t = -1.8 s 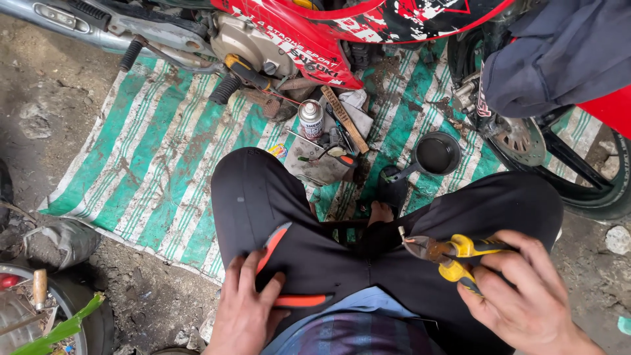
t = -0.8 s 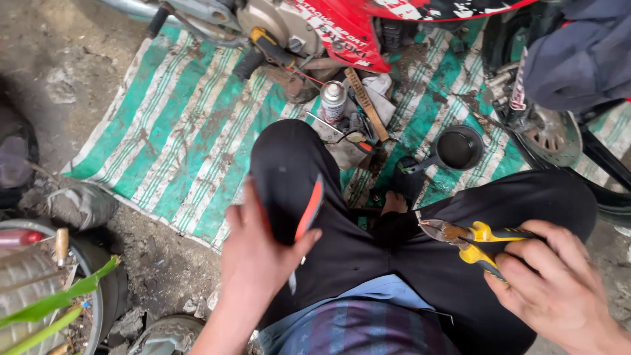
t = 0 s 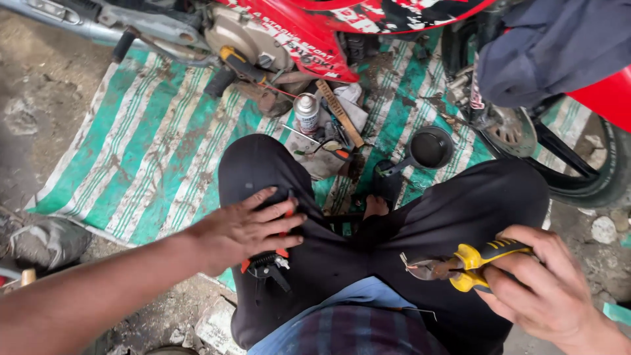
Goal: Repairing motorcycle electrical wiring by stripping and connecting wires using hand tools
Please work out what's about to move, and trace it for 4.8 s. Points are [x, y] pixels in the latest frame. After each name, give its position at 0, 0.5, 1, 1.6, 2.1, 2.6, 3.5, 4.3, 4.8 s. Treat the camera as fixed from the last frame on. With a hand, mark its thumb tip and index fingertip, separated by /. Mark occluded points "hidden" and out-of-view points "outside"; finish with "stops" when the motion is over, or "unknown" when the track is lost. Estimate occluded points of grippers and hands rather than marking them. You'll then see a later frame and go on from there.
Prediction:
orange-handled wire stripper: [266, 258] [313, 248] [346, 262] [349, 265] [355, 266] [357, 266] [361, 245] [344, 240] [343, 254]
yellow-handled cutting pliers: [465, 268] [482, 259] [489, 253] [493, 257] [493, 254] [496, 255] [496, 242] [503, 223] [508, 220]
small metal wire terminal: [404, 259] [417, 244] [416, 235] [421, 236] [421, 233] [426, 231] [384, 187] [405, 190] [416, 205]
left hand: [245, 255]/[299, 237] [280, 288]/[312, 248] [326, 290]/[341, 269] [325, 298]/[330, 285] [329, 302]/[351, 282] [334, 303]/[354, 284] [367, 275]/[374, 246] [339, 261]/[334, 274] [335, 282]/[326, 294]
right hand: [476, 278]/[487, 275] [496, 269]/[506, 268] [523, 249]/[523, 257] [529, 257]/[531, 261] [539, 250]/[533, 257] [521, 271]/[525, 265] [479, 297]/[494, 266] [534, 261]/[541, 254] [557, 248]/[560, 242]

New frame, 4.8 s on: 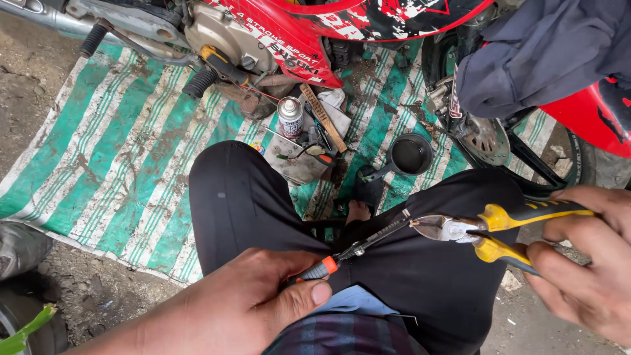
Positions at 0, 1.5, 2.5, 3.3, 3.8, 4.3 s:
orange-handled wire stripper: [333, 261] [331, 267] [337, 271] [342, 276] [338, 278] [334, 277]
yellow-handled cutting pliers: [491, 233] [494, 250] [503, 258] [505, 264] [496, 266] [506, 256]
small metal wire terminal: [407, 215] [403, 226] [414, 241] [429, 242] [428, 242] [422, 240]
left hand: [324, 290]/[314, 301] [318, 305]/[306, 301] [319, 305]/[307, 300] [320, 315]/[309, 310] [318, 316]/[325, 301] [315, 317]/[315, 307]
right hand: [535, 261]/[538, 256] [533, 288]/[545, 290] [570, 296]/[568, 293] [558, 302]/[559, 282] [538, 305]/[506, 292] [538, 278]/[545, 278]

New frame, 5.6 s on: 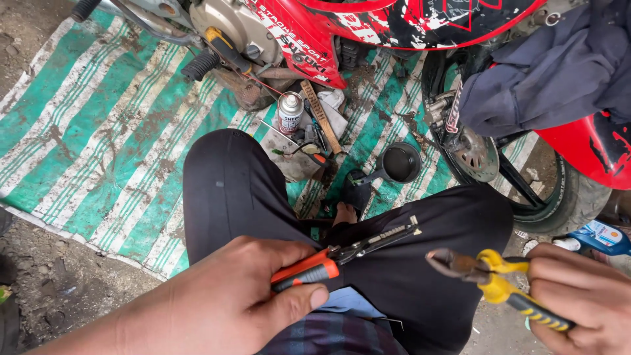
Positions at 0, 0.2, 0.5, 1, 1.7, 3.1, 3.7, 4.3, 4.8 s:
orange-handled wire stripper: [330, 260] [329, 259] [325, 260] [315, 256] [338, 251] [395, 287] [392, 281] [391, 287] [397, 283]
yellow-handled cutting pliers: [495, 276] [484, 263] [499, 271] [489, 239] [468, 260] [487, 277] stops
small metal wire terminal: [415, 224] [413, 223] [412, 223] [397, 221] [407, 218] [478, 272] [478, 264] [478, 268] [473, 260]
left hand: [314, 298]/[310, 297] [310, 296]/[307, 297] [309, 298]/[314, 289] [303, 293]/[314, 275] [326, 273]/[323, 281] [389, 323]/[400, 275] [391, 322]/[391, 265] [385, 322]/[394, 265] [394, 320]/[402, 278]
right hand: [532, 319]/[538, 319] [515, 308]/[515, 306] [516, 322]/[514, 316] [529, 297]/[514, 288] [461, 294]/[479, 291] [478, 296]/[498, 277] [499, 296]/[498, 274] [486, 286]/[489, 277] [474, 304]/[472, 256]

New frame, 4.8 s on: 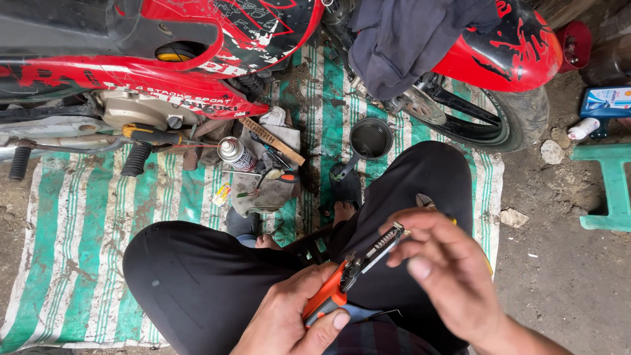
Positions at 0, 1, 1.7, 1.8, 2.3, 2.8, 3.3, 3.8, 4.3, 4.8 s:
orange-handled wire stripper: [340, 282] [350, 260] [363, 279] [363, 280] [386, 280] [413, 291] [400, 295] [393, 292] hidden hidden
small metal wire terminal: [400, 228] [382, 214] [368, 231] [367, 233] [346, 228] [361, 247] [357, 248] [346, 245] [333, 211] [290, 179]
left hand: [344, 318]/[347, 274] [358, 286]/[333, 256] [348, 249]/[351, 230] [348, 246]/[351, 233] [332, 237]/[331, 240] [337, 254]/[343, 257] [336, 254]/[340, 256] [328, 247]/[335, 242] [313, 215]/[318, 217] [277, 189]/[281, 188]
right hand: [411, 270]/[396, 225] [335, 280]/[340, 226] [353, 295]/[355, 240] [351, 295]/[353, 238] [384, 307]/[373, 242] [420, 307]/[382, 284] [422, 327]/[377, 293] [422, 329]/[371, 289] [252, 330]/[216, 302] [280, 295]/[266, 279]

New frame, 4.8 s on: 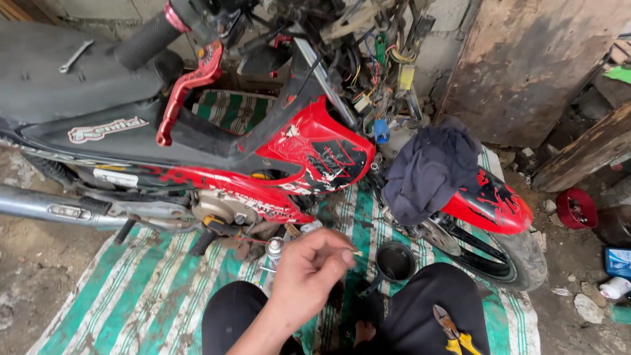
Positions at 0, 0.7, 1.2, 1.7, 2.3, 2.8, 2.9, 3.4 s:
small metal wire terminal: [357, 253] [383, 111] [400, 79] [426, 84] hidden hidden hidden [262, 314]
thin wire bundle with connector: [380, 101] [405, 102] [405, 108] [406, 114] [413, 101] stops
left hand: [347, 259]/[350, 259] [376, 114]/[379, 115] [387, 82]/[389, 87] [409, 88]/[415, 90] [381, 152]/[387, 151] [349, 229]/[355, 226] [288, 258]/[288, 253] [252, 319]/[252, 317]
right hand: outside/[307, 344] [400, 116]/[405, 93] [402, 122]/[406, 117] [408, 126]/[411, 119] [418, 172]/[414, 150] [436, 225]/[427, 202] [488, 270]/[474, 244] [506, 330]/[490, 304]

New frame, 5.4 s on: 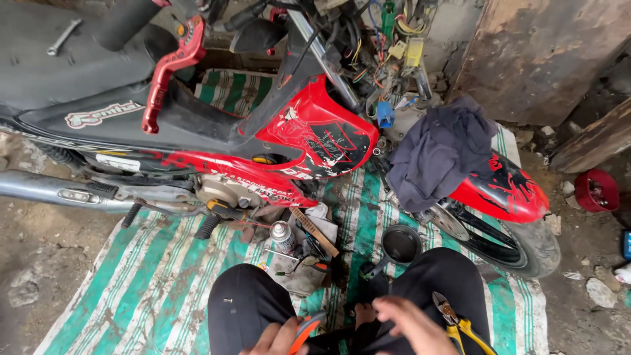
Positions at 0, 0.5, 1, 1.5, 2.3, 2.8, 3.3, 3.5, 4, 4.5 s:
orange-handled wire stripper: [301, 337] [322, 335] hidden hidden hidden hidden hidden hidden hidden hidden
yellow-handled cutting pliers: [458, 328] [458, 328] [463, 341] [476, 321] [464, 322] [458, 330] [463, 205] [447, 169] [451, 160] [464, 155]
thin wire bundle with connector: [383, 77] [383, 77] [383, 77] [383, 77] [383, 77] [406, 87] [420, 92] [418, 96] [411, 99] [404, 100]
left hand: [312, 342]/[306, 315] [319, 341]/[318, 307] [298, 347]/[288, 319] [360, 304]/[352, 287] [368, 90]/[379, 106] [398, 90]/[396, 107] [420, 107]/[414, 101] [419, 111]/[407, 108] [410, 116]/[400, 112] [406, 111]/[398, 112]
right hand: [381, 346]/[377, 308] outside/[399, 302] [473, 346]/[469, 322] [491, 354]/[472, 318] [462, 352]/[480, 317] outside/[468, 317] [445, 234]/[447, 236] [423, 201]/[429, 202] [425, 187]/[438, 193] [434, 181]/[428, 185]

